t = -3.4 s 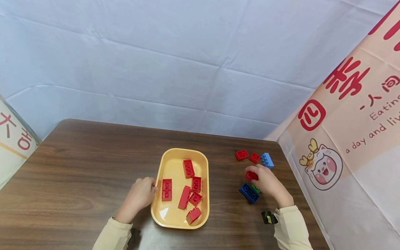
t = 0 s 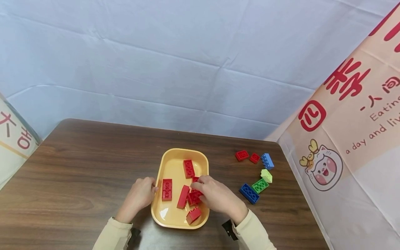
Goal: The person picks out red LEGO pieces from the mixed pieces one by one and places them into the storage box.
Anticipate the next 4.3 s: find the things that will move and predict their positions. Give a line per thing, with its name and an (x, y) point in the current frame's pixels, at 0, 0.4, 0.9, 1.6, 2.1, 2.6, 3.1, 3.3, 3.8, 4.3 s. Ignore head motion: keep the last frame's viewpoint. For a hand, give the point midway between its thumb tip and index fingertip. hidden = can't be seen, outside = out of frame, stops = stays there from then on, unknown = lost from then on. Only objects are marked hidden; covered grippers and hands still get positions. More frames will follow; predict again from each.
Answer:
right hand: (200, 194) (207, 188) (234, 177) (246, 176) (248, 165) (247, 161) (246, 161) (247, 165) (249, 160) (247, 162)

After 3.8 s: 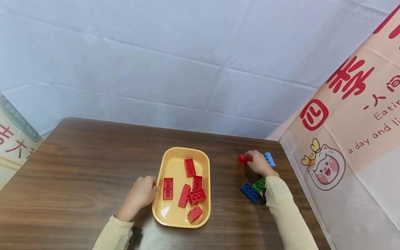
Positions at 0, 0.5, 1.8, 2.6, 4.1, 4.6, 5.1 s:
red rectangular LEGO brick: (245, 158) (244, 160) (245, 168) (247, 172) (258, 168) (258, 170) (240, 168)
right hand: (251, 159) (248, 161) (248, 169) (252, 172) (262, 169) (261, 170) (244, 168)

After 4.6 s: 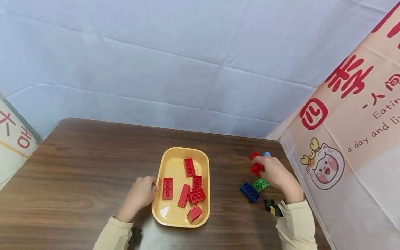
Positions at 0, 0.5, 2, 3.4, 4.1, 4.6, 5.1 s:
red rectangular LEGO brick: (257, 169) (239, 167) (199, 177) stops
right hand: (260, 169) (243, 168) (208, 180) (246, 173) (257, 177) (261, 169) (263, 161)

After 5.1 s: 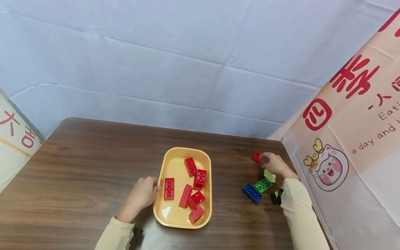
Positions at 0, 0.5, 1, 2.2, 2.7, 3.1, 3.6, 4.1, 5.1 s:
small red square LEGO brick: (257, 158) (258, 158) (257, 161) (253, 170) (253, 170) (255, 169) (256, 170) (255, 173) (244, 176)
right hand: (265, 162) (263, 161) (261, 163) (256, 171) (256, 171) (259, 170) (260, 171) (258, 175) (247, 177)

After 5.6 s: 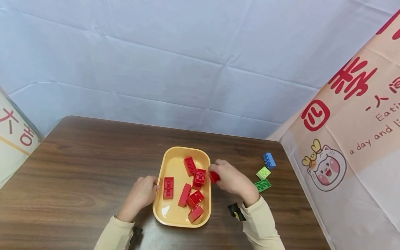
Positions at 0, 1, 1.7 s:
small red square LEGO brick: (214, 177) (197, 185) (198, 184)
right hand: (217, 178) (200, 185) unknown

